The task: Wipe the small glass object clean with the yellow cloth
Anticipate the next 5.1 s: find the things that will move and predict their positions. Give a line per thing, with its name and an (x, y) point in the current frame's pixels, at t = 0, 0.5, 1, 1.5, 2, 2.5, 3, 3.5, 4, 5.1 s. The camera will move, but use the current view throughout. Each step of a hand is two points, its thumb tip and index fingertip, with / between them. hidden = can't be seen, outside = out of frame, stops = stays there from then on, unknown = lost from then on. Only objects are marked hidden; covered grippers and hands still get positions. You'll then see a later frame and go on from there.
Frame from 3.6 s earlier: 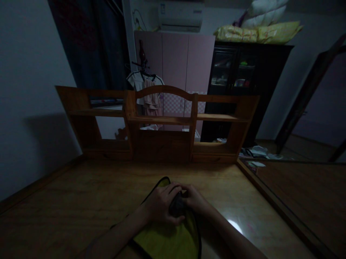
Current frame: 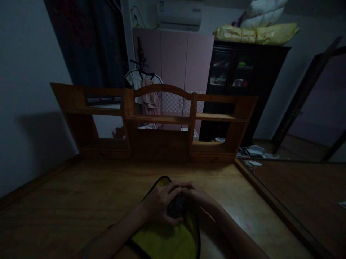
small glass object: (176, 206) (176, 205) (177, 205) (177, 205) (176, 206) (176, 195) (176, 192) (178, 192) (177, 189) (183, 192)
yellow cloth with dark trim: (169, 232) (169, 231) (169, 230) (169, 230) (169, 230) (171, 224) (172, 222) (173, 223) (172, 221) (174, 218)
left hand: (181, 221)/(185, 190) (181, 220)/(184, 190) (181, 219)/(185, 190) (181, 220)/(184, 191) (180, 219)/(183, 190) (180, 203)/(180, 180) (181, 200)/(184, 182) (182, 208)/(186, 189) (180, 203)/(188, 189) (180, 199)/(194, 201)
right hand: (180, 194)/(174, 191) (180, 194)/(174, 192) (180, 195)/(175, 196) (180, 196)/(174, 195) (180, 196)/(175, 195) (181, 187)/(177, 182) (179, 188)/(176, 182) (179, 191)/(174, 181) (181, 192)/(176, 188) (183, 191)/(178, 181)

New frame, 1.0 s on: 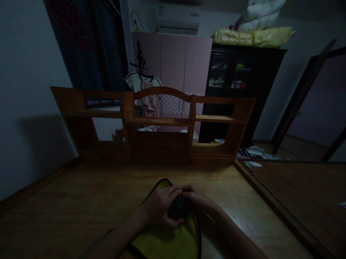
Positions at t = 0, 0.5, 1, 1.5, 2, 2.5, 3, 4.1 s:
small glass object: (177, 208) (177, 208) (176, 209) (176, 197) (176, 194) (178, 195) (177, 191) (183, 194)
yellow cloth with dark trim: (169, 234) (169, 234) (169, 233) (172, 227) (172, 225) (173, 226) (173, 224) (174, 221)
left hand: (181, 222)/(185, 193) (181, 223)/(184, 193) (180, 222)/(183, 192) (180, 205)/(180, 182) (181, 203)/(183, 184) (182, 210)/(186, 191) (180, 206)/(188, 191) (180, 202)/(194, 203)
right hand: (181, 198)/(175, 198) (180, 198)/(174, 198) (181, 198)/(175, 197) (181, 189)/(177, 184) (179, 190)/(175, 184) (179, 194)/(174, 183) (181, 194)/(176, 190) (183, 193)/(178, 183)

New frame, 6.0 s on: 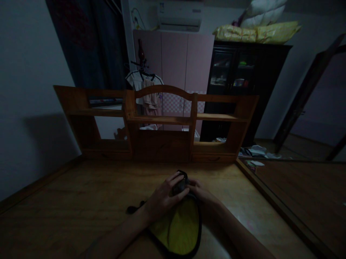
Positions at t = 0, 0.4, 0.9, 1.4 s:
left hand: (179, 195)/(190, 192) (177, 193)/(187, 190) (178, 195)/(181, 180) (182, 204)/(186, 184)

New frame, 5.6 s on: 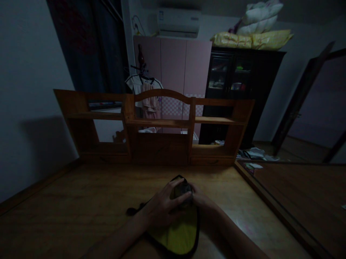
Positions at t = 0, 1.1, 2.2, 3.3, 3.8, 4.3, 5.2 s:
small glass object: (182, 195) (179, 191) (178, 192) (176, 188) (175, 187) (177, 189) (175, 188)
yellow cloth with dark trim: (177, 224) (179, 212) (184, 209) (178, 215) stops
left hand: (181, 211)/(190, 195) (179, 207)/(179, 179) (179, 203)/(179, 181) (177, 197)/(174, 175) (177, 196)/(175, 174) (179, 199)/(178, 177) (177, 196)/(174, 174)
right hand: (181, 194)/(180, 185) (182, 183)/(180, 184) (184, 181)/(182, 180) (187, 186)/(183, 180) (185, 182)/(181, 179) (186, 180)/(182, 180) (185, 184)/(181, 180)

